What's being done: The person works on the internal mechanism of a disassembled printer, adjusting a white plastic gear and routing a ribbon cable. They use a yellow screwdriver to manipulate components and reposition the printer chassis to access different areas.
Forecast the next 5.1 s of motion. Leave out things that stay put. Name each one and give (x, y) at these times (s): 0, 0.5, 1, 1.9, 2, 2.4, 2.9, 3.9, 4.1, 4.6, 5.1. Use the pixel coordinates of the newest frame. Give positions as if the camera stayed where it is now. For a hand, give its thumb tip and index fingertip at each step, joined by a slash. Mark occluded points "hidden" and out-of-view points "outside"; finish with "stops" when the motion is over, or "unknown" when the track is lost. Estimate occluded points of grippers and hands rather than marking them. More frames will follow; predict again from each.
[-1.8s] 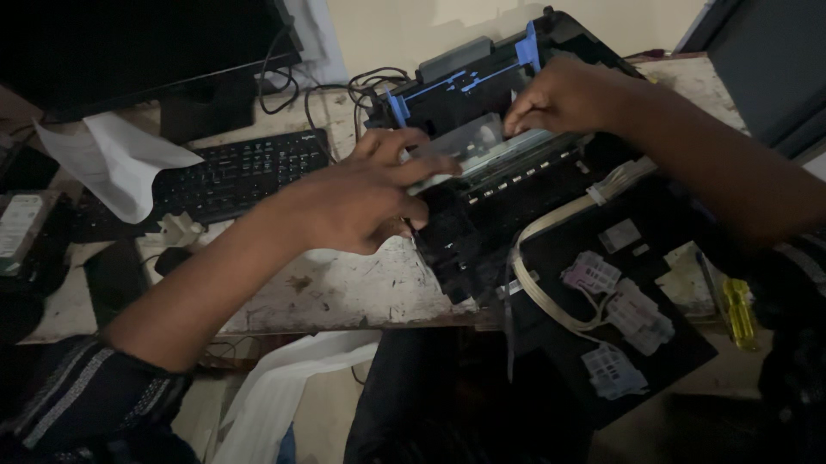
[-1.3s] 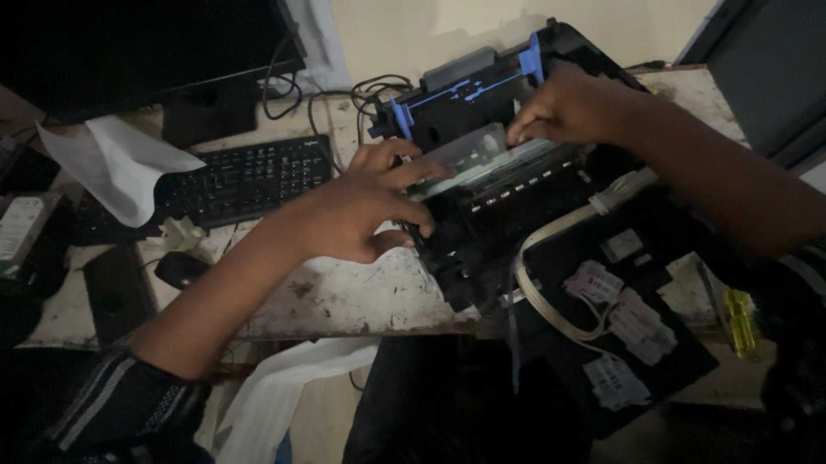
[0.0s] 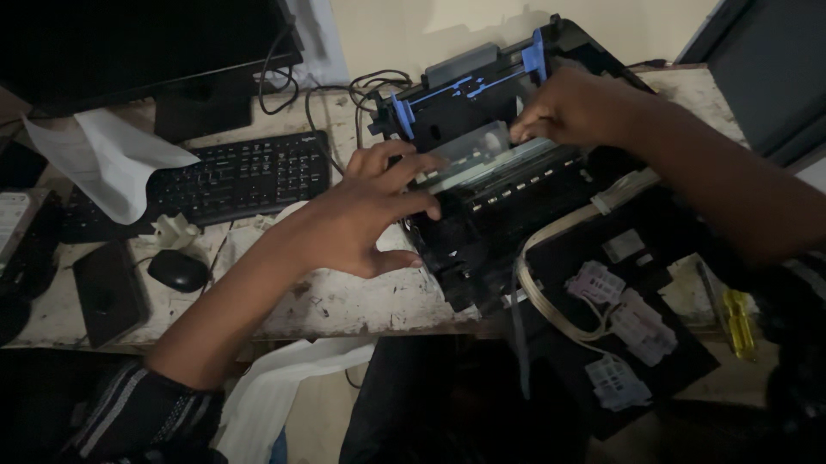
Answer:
black printhead carriage: (453, 229) (453, 229) (453, 229) (454, 235) (454, 234) (528, 206) (605, 157) (497, 217) (587, 165) (569, 170) (501, 207)
left hand: (412, 268)/(430, 222) (402, 262)/(418, 212) (397, 242)/(390, 188) (442, 295)/(384, 205) (443, 298)/(382, 205) (442, 297)/(383, 207) (445, 294)/(387, 205) stops
right hand: (525, 137)/(512, 135) (526, 137)/(513, 138) (526, 135)/(513, 128) (460, 222)/(489, 232) (456, 219)/(480, 224) (543, 181)/(555, 171) (600, 149)/(615, 136) (501, 204)/(522, 200) (594, 160)/(609, 153) (566, 157)/(590, 143) (525, 191)/(545, 185)

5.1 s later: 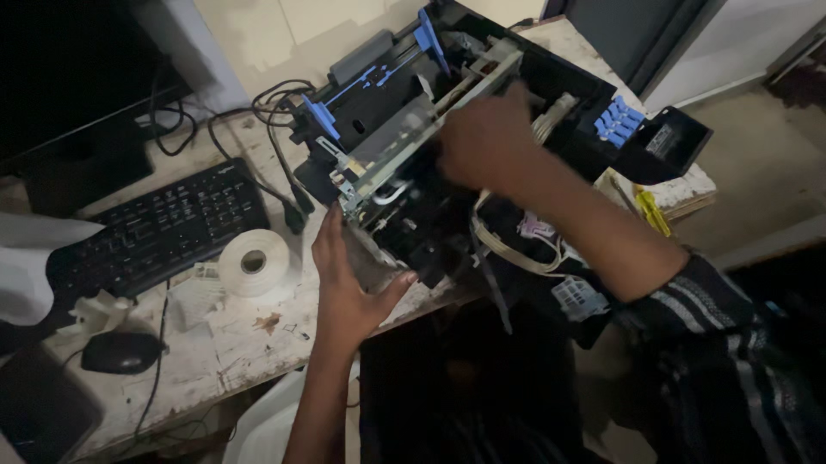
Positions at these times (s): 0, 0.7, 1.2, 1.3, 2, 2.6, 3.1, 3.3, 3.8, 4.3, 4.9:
black printhead carriage: (439, 180) (479, 139) (432, 195) stops
yellow screwdriver: (649, 210) (649, 210) (649, 210) (649, 210) (649, 210) (664, 206) (733, 192) (761, 182) (699, 206) (679, 194) (679, 194)
left hand: (415, 274)/(335, 204) (416, 274)/(336, 205) (415, 274)/(335, 206) (414, 270)/(334, 206) (373, 245)/(324, 206) (375, 251)/(325, 208) (380, 252)/(328, 205) (376, 252)/(329, 207) (377, 252)/(327, 210) (352, 207)/(303, 174) (277, 121)/(291, 114)
right hand: (455, 160)/(470, 150) (485, 130)/(504, 110) (460, 163)/(455, 149) (493, 147)/(490, 125) (717, 228)/(690, 252) (657, 214)/(672, 204) (742, 204)/(764, 210) (773, 202)/(794, 215) (673, 195)/(695, 200) (709, 203)/(716, 202) (663, 262)/(669, 255)

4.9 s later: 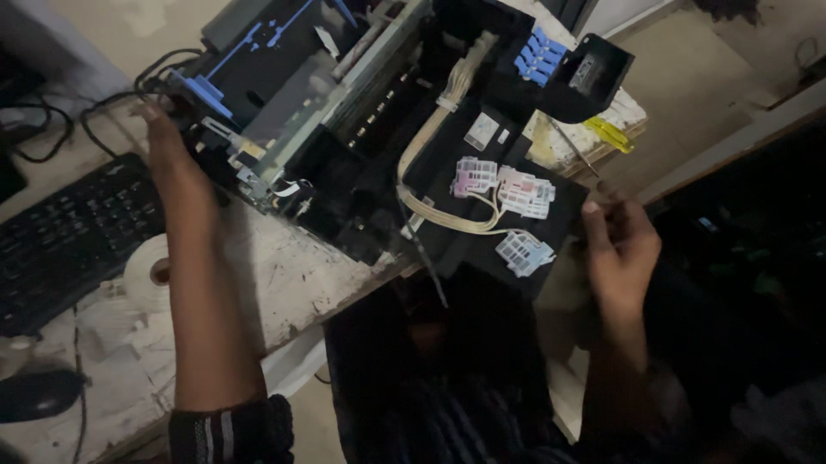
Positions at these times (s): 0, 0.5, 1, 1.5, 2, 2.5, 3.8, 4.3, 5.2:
disassembled black printer: (390, 119) (401, 134) (397, 139) (396, 141) (385, 138) (390, 134) (382, 139) stops
bluish-white ink damper: (524, 253) (524, 253) (524, 253) (541, 194) (549, 154) stops
white ribbon cable: (327, 41) (327, 41) (327, 41) (327, 41) (327, 41) (327, 41) (320, 117) (312, 129) hidden
left hand: (147, 117)/(170, 104) (181, 197)/(190, 178) (196, 191)/(191, 180) (198, 191)/(196, 181) (194, 202)/(192, 188) (210, 231)/(201, 216) (274, 141)/(271, 131) (260, 144)/(287, 116) (267, 110)/(269, 117)
right hand: (591, 208)/(597, 199) (580, 179)/(584, 168) (620, 188)/(610, 183) (551, 190)/(556, 151) (468, 307)/(495, 269) (494, 266)/(494, 250) (319, 108)/(315, 107) (318, 156)/(346, 137) (345, 113)/(353, 93)

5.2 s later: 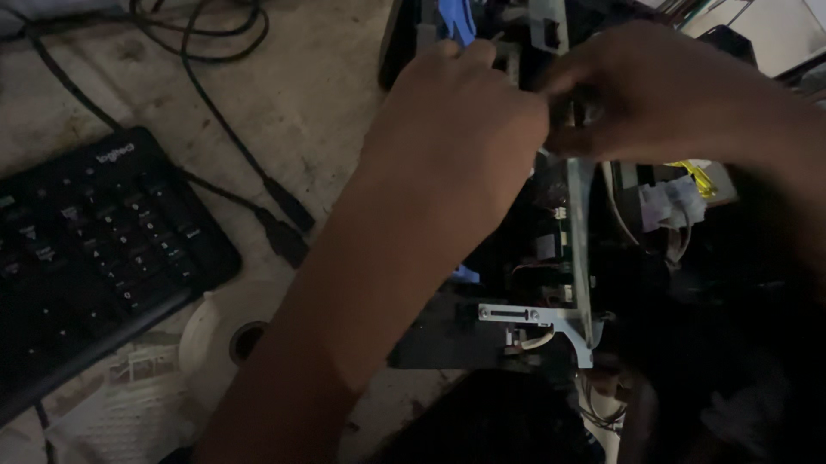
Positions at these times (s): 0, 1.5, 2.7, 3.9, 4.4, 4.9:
white ribbon cable: hidden (540, 141) (514, 148) (512, 143) stops
left hand: (503, 144)/(494, 150) (510, 136)/(488, 143) (508, 142)/(518, 137) (524, 137)/(522, 135) stops
right hand: (557, 149)/(553, 121) (565, 148)/(542, 132) (582, 164)/(602, 140) (581, 153)/(596, 150) stops

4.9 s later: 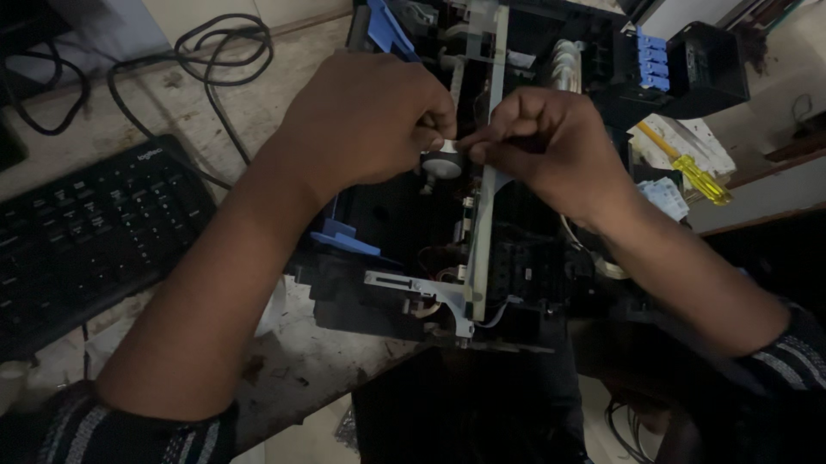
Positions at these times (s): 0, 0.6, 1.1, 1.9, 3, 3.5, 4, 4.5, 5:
white ribbon cable: (448, 147) (449, 151) (445, 152) hidden hidden hidden (444, 130) (467, 136) (460, 138)
left hand: (434, 137)/(437, 132) (433, 140)/(439, 133) (422, 126)/(434, 129) (440, 167)/(438, 112) (450, 107)/(434, 90) (446, 95)/(438, 94) (439, 138)/(404, 125) (439, 132)/(446, 122) (422, 136)/(433, 120)
right hand: (483, 152)/(490, 148) (465, 157)/(480, 142) (477, 162)/(468, 149) (471, 155)/(459, 154) (478, 146)/(452, 148) (453, 125)/(449, 113) (467, 126)/(519, 137) (488, 139)/(504, 105) (486, 147)/(488, 120)

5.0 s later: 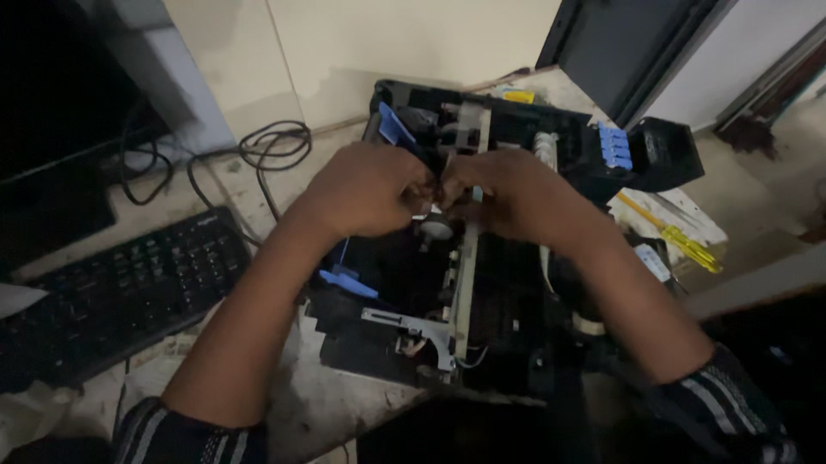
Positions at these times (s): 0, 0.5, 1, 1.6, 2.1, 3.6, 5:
left hand: (407, 209)/(417, 197) (417, 208)/(427, 194) (424, 209)/(429, 196) (426, 208)/(431, 197) (411, 207)/(428, 199) (422, 210)/(433, 197) (429, 212)/(433, 201)
right hand: (454, 214)/(449, 193) (459, 209)/(455, 195) (454, 208)/(459, 194) (456, 208)/(462, 190) (458, 210)/(462, 196) (462, 211)/(472, 202) (461, 215)/(464, 210)

